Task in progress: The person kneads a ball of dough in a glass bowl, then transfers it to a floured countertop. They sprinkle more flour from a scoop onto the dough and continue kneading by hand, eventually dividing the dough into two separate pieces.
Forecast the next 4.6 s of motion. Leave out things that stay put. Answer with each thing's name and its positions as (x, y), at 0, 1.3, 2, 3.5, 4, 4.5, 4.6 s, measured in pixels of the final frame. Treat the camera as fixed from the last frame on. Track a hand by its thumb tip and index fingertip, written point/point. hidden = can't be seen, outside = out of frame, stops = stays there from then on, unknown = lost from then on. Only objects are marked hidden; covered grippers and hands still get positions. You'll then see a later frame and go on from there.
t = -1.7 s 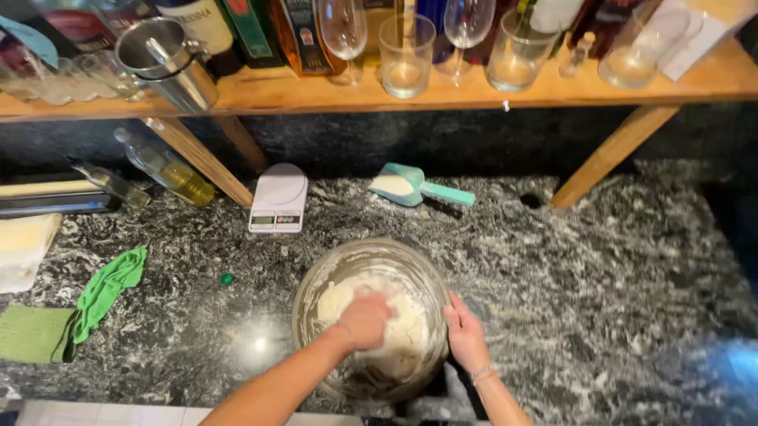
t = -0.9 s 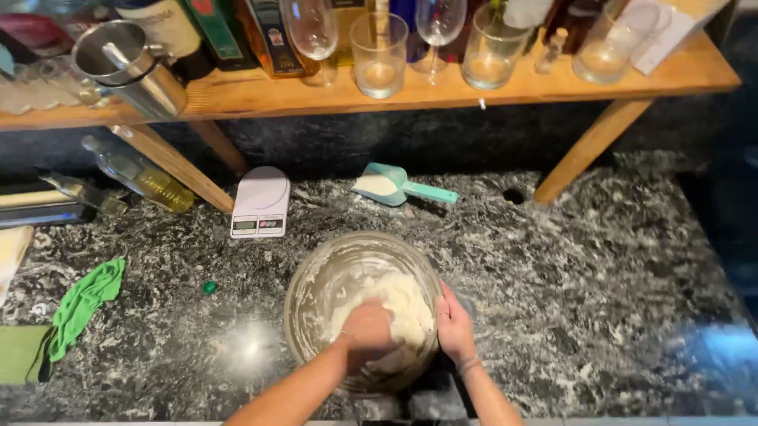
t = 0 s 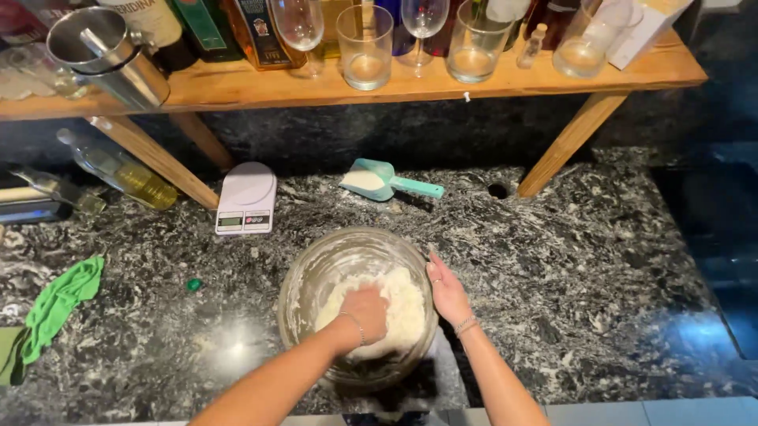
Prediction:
ball of pale dough: (377, 312) (391, 320) (380, 303) (376, 318) (371, 302) (364, 322) (347, 320)
left hand: (383, 321)/(379, 313) (422, 303)/(403, 299) (343, 275)/(340, 277) (413, 299)/(400, 291) (390, 310)/(382, 295) (405, 336)/(397, 326) (359, 363)/(383, 354)
right hand: (432, 262)/(431, 253) (447, 283)/(444, 271) (435, 274)/(432, 261) (428, 275)/(427, 266) (416, 254)/(415, 239) (431, 272)/(425, 262) (428, 276)/(422, 265)

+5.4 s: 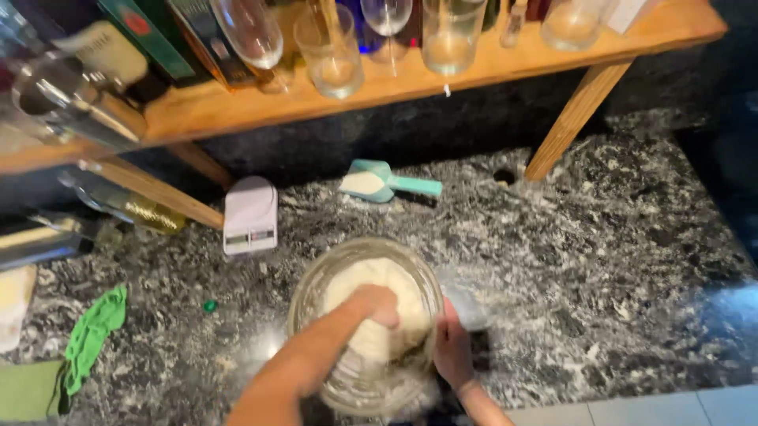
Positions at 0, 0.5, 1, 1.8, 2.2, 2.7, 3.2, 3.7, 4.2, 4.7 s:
ball of pale dough: (374, 310) (376, 306) (393, 311) (394, 322) (403, 322) (387, 328) (389, 329) (386, 334) (378, 308) (386, 319)
large round mixing bowl: (367, 325) (365, 323) (366, 323) (370, 330) (371, 331) (366, 326) (362, 328) (366, 323) (358, 312) (358, 314)
left hand: (394, 327)/(384, 314) (343, 271)/(351, 273) (406, 327)/(404, 325) (358, 321)/(356, 323) (369, 317)/(361, 318) (406, 302)/(404, 284) (397, 322)/(393, 310) (409, 306)/(404, 294) (397, 316)/(385, 313) (389, 310)/(388, 298)
right hand: (441, 316)/(441, 297) (443, 315)/(446, 294) (442, 315)/(445, 297) (441, 298)/(443, 283) (443, 296)/(442, 281) (439, 285)/(438, 273) (433, 288)/(433, 274) (438, 304)/(443, 289) (406, 261)/(409, 245) (426, 278)/(426, 269)

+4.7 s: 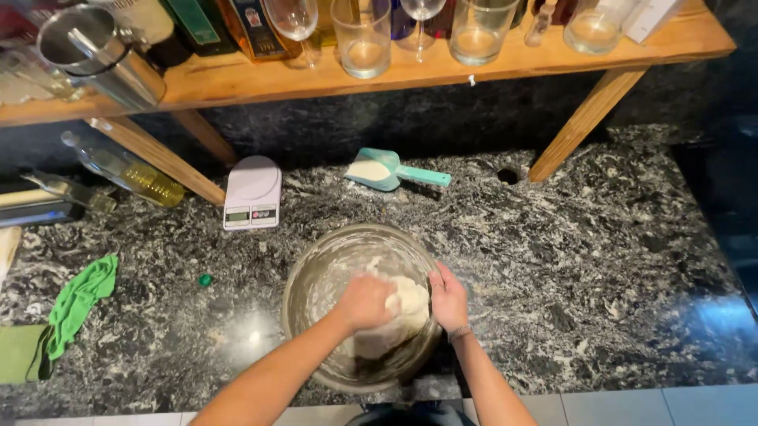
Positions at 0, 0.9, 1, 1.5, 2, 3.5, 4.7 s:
ball of pale dough: (388, 315) (365, 330) (358, 332) (357, 313) (344, 305) (334, 299) (323, 289)
large round mixing bowl: (364, 308) (354, 314) (356, 317) (358, 313) (361, 312) (358, 313) (484, 294)
left hand: (392, 306)/(390, 294) (379, 329)/(376, 324) (348, 337)/(344, 334) (381, 339)/(401, 320) (337, 316)/(352, 288) (373, 342)/(371, 332) (298, 284)/(293, 259)
right hand: (433, 274)/(433, 266) (424, 276)/(425, 266) (424, 275)/(424, 266) (428, 276)/(429, 270) (428, 290)/(428, 283) (429, 294)/(427, 287) (567, 304)/(571, 301)

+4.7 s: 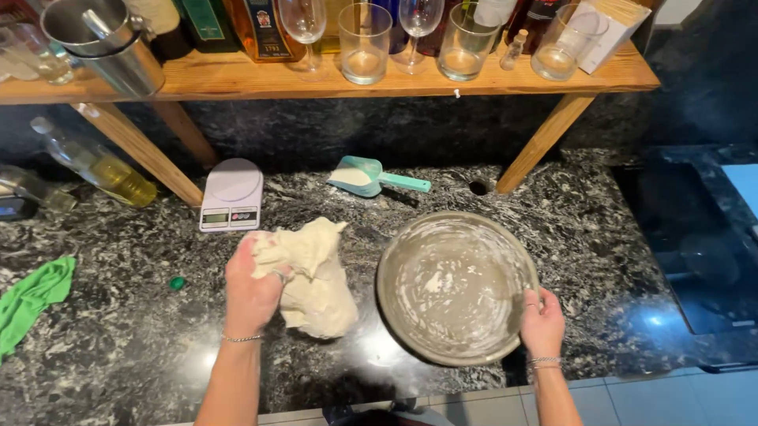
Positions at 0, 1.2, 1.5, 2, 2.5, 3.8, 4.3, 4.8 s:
ball of pale dough: (310, 278) (284, 304) (284, 304) (331, 295) (361, 301) (368, 280) stops
large round mixing bowl: (457, 288) (514, 280) (514, 280) (514, 280) (514, 280) (523, 280) (518, 282) (537, 291)
teal flour scoop: (366, 178) (372, 254) (383, 278) (402, 213) (364, 199) (375, 201) stops
left hand: (287, 271)/(282, 247) (244, 312)/(236, 306) (250, 298)/(238, 284) (355, 302)/(355, 280) (379, 310)/(379, 293) (458, 305)/(453, 295) (473, 322)/(449, 305) (456, 311)/(452, 293)
right hand: (531, 292)/(534, 290) (417, 259)/(412, 250) (433, 280)/(427, 269) (435, 232)/(433, 217) (395, 227)/(395, 213) (483, 302)/(485, 305) (357, 315)/(362, 309) (525, 316)/(524, 323)

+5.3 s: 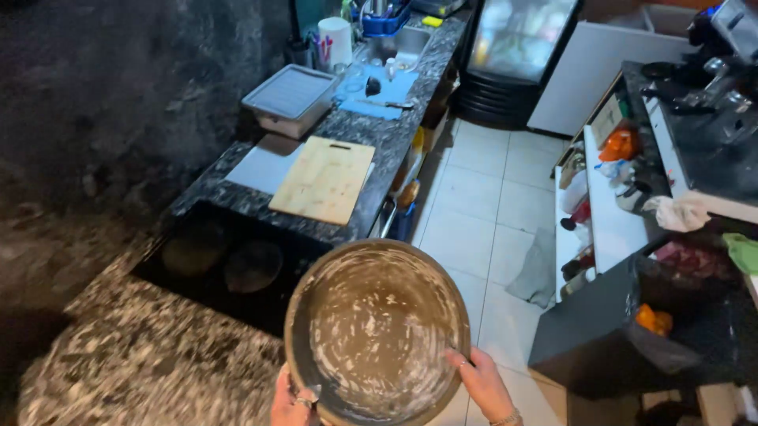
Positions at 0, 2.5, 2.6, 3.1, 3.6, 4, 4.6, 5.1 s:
left hand: (311, 386)/(296, 358) (338, 301)/(358, 301) (299, 365)/(327, 368) outside outside outside outside outside
right hand: (444, 342)/(451, 357) (349, 304)/(343, 329) (319, 369)/(304, 390) outside outside outside outside outside

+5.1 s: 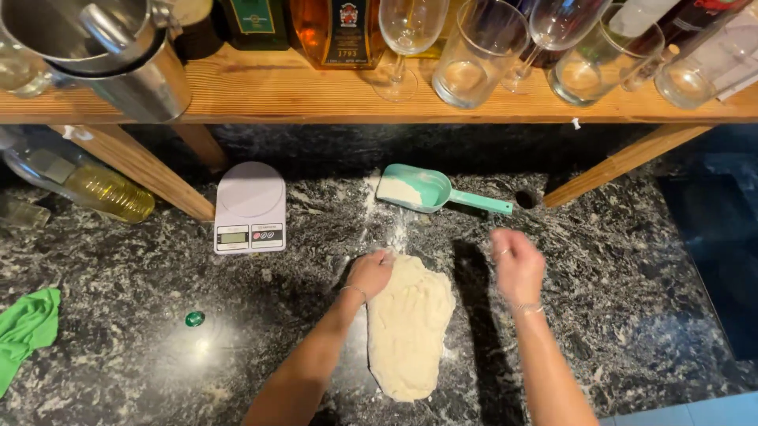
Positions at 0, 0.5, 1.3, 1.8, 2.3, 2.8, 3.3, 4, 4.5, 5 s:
ball of pale dough: (409, 325) (411, 343) (409, 326) (416, 338) (417, 329) (411, 317) (406, 322) (403, 332) (401, 325) (407, 323)
left hand: (393, 254)/(387, 253) (410, 332)/(412, 326) (394, 263)/(402, 252) (391, 336)/(395, 335) (387, 257)/(384, 241) (416, 379)/(408, 353) (406, 303)/(397, 292) (400, 317)/(392, 317) (407, 284)/(404, 271) (405, 300)/(392, 283)
right hand: (494, 233)/(491, 235) (416, 335)/(410, 312) (428, 210)/(422, 203) (401, 201)/(407, 202) (415, 261)/(409, 248) (425, 335)/(421, 308) (416, 303)/(411, 285) (412, 306)/(418, 314) (403, 292)/(406, 284) (423, 310)/(418, 296)

